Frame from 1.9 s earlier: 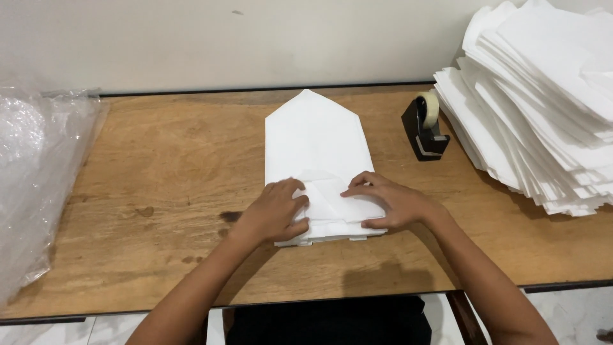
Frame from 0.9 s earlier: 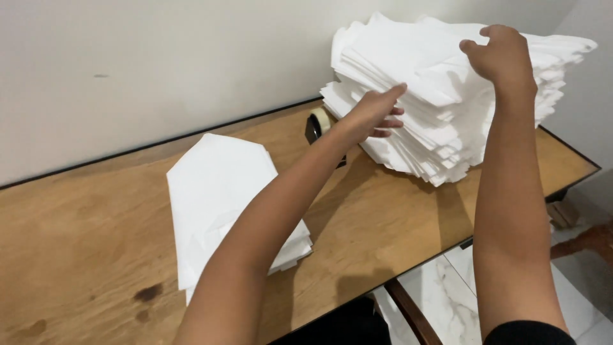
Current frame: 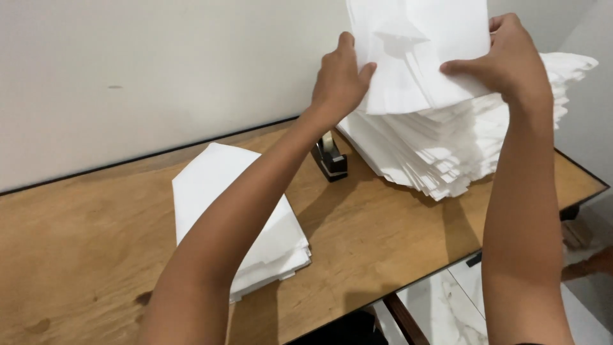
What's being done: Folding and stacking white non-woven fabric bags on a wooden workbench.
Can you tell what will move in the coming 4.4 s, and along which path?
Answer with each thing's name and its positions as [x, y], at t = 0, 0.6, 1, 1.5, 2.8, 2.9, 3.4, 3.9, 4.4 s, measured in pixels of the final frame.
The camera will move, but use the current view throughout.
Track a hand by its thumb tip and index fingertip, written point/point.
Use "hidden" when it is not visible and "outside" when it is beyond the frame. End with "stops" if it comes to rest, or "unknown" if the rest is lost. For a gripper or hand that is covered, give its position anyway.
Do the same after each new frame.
stack of folded white fabric bags: [239, 218] [239, 218] [239, 218] [239, 218] [239, 218] [239, 218] [236, 222] [240, 223] [223, 217]
white fabric bag with handles: [419, 43] [223, 155] [228, 216] [225, 216] [226, 214] [229, 215] [235, 211] [238, 210] [223, 201]
left hand: [372, 64]/[356, 56] [195, 207]/[153, 176] [203, 258]/[196, 241] [241, 289]/[237, 262] [209, 309]/[218, 263] [212, 319]/[216, 262] [193, 232]/[191, 241] [209, 226]/[211, 237] [193, 221]/[188, 219]
right hand: [442, 69]/[485, 35] [266, 199]/[287, 139] [266, 237]/[268, 204] [264, 276]/[251, 255] [291, 254]/[281, 240] [295, 258]/[282, 241] [271, 206]/[283, 215] [256, 206]/[280, 208] [245, 200]/[262, 196]

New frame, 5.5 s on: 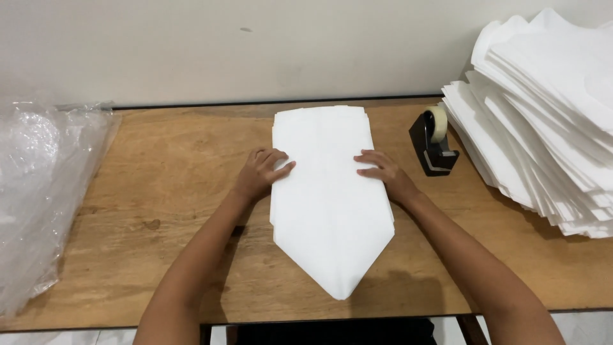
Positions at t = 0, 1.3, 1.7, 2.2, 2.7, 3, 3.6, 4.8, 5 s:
stack of folded white fabric bags: [329, 192] [327, 191] [329, 196] [334, 197] [337, 202] [334, 202] [332, 193] [327, 179] [327, 178]
left hand: [287, 171]/[292, 167] [290, 118]/[287, 113] [289, 119]/[291, 107] [292, 124]/[300, 115] [293, 126]/[299, 117] [289, 124]/[290, 116] [323, 285]/[338, 256] [323, 253]/[325, 248] [307, 251]/[313, 261]
right hand: [363, 179]/[355, 173] [352, 115]/[355, 109] [366, 116]/[355, 109] [363, 119]/[355, 114] [360, 121]/[355, 120] [362, 122]/[360, 119] [368, 270]/[353, 247] [358, 257]/[350, 251] [366, 238]/[358, 232]

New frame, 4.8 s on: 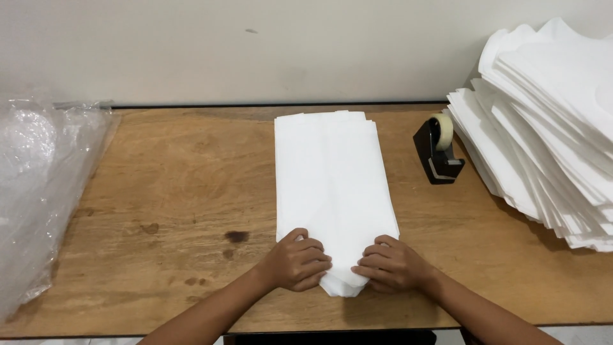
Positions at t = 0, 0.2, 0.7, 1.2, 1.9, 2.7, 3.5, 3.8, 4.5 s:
left hand: [327, 270]/[329, 265] [311, 268]/[318, 280] [337, 278]/[328, 269] [339, 302]/[342, 279] [333, 268]/[335, 261] [342, 283]/[324, 285] [332, 270]/[325, 268] [350, 287]/[344, 271] [340, 293]/[329, 282]
right hand: [363, 275]/[355, 269] [372, 256]/[364, 249] [368, 259]/[370, 252] [368, 251]/[378, 250] [357, 276]/[358, 265] [368, 262]/[363, 243] [365, 266]/[361, 246] [373, 260]/[365, 245] [367, 257]/[364, 251]

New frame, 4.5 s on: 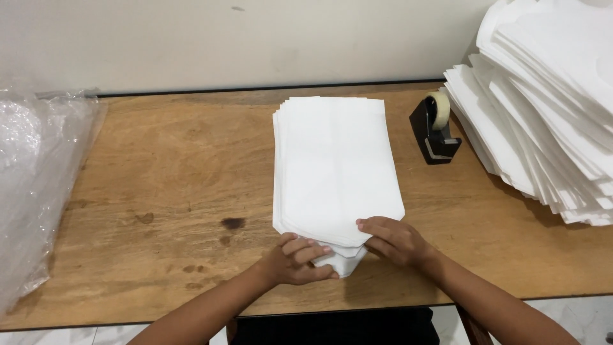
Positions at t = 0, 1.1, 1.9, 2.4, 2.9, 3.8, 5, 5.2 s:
left hand: [337, 277]/[326, 267] [326, 244]/[325, 244] [325, 246]/[321, 244] [328, 254]/[322, 249] [322, 248]/[309, 249] [329, 268]/[324, 266] [326, 250]/[315, 252] [316, 278]/[302, 250]
right hand: [364, 241]/[360, 235] [360, 242]/[361, 237] [358, 252]/[360, 240] [365, 243]/[363, 236] [358, 242]/[360, 235] [361, 245]/[360, 238] [355, 248]/[354, 243] [371, 269]/[362, 238]

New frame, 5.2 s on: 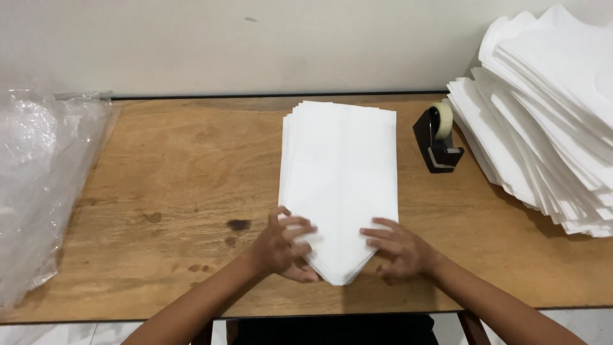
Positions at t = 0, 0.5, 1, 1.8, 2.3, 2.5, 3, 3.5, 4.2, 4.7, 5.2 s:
stack of folded white fabric bags: [339, 187] [336, 191] [339, 193] [339, 194] [338, 192] [338, 193] [337, 191] [340, 190] [305, 178] [309, 169] [300, 154]
left hand: [319, 280]/[306, 251] [290, 129]/[273, 122] [302, 131]/[285, 112] [316, 176]/[299, 150] [307, 179]/[282, 155] [305, 188]/[282, 161] [300, 188]/[283, 160] [301, 188]/[279, 163] [344, 138]/[331, 128] [320, 104]/[309, 100] [298, 91]/[289, 74]
right hand: [373, 272]/[365, 242] [361, 142]/[375, 128] [362, 138]/[373, 119] [364, 176]/[396, 166] [367, 174]/[389, 159] [370, 174]/[389, 165] [363, 173]/[378, 196] [364, 175]/[373, 172] [328, 157]/[337, 133] [332, 131]/[337, 129] [356, 139]/[331, 156]

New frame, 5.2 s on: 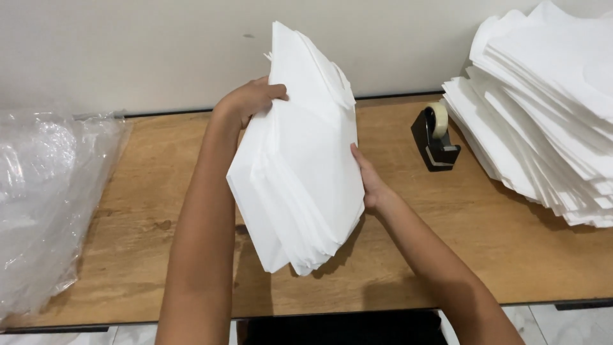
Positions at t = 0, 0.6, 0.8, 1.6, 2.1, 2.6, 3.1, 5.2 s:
stack of folded white fabric bags: [299, 158] [335, 185] [332, 190] [332, 191] [317, 181] stops
white fabric bag with handles: [316, 144] [336, 182] [333, 187] [332, 190] [320, 176] stops
clear plastic bag: [50, 199] [50, 199] [50, 199] [50, 199] [50, 199] [50, 199] outside outside
left hand: [290, 98]/[282, 83] [301, 154]/[286, 154] [308, 162]/[279, 152] [322, 276]/[314, 211] [175, 206]/[132, 178] [90, 243]/[30, 221] [64, 246]/[61, 243] [55, 224]/[26, 229]
right hand: [349, 140]/[328, 159] [361, 161]/[368, 162] [347, 166]/[359, 166] [359, 231]/[356, 201] [252, 217]/[254, 189] [30, 226]/[24, 183] [74, 217]/[100, 201] outside/[6, 198]

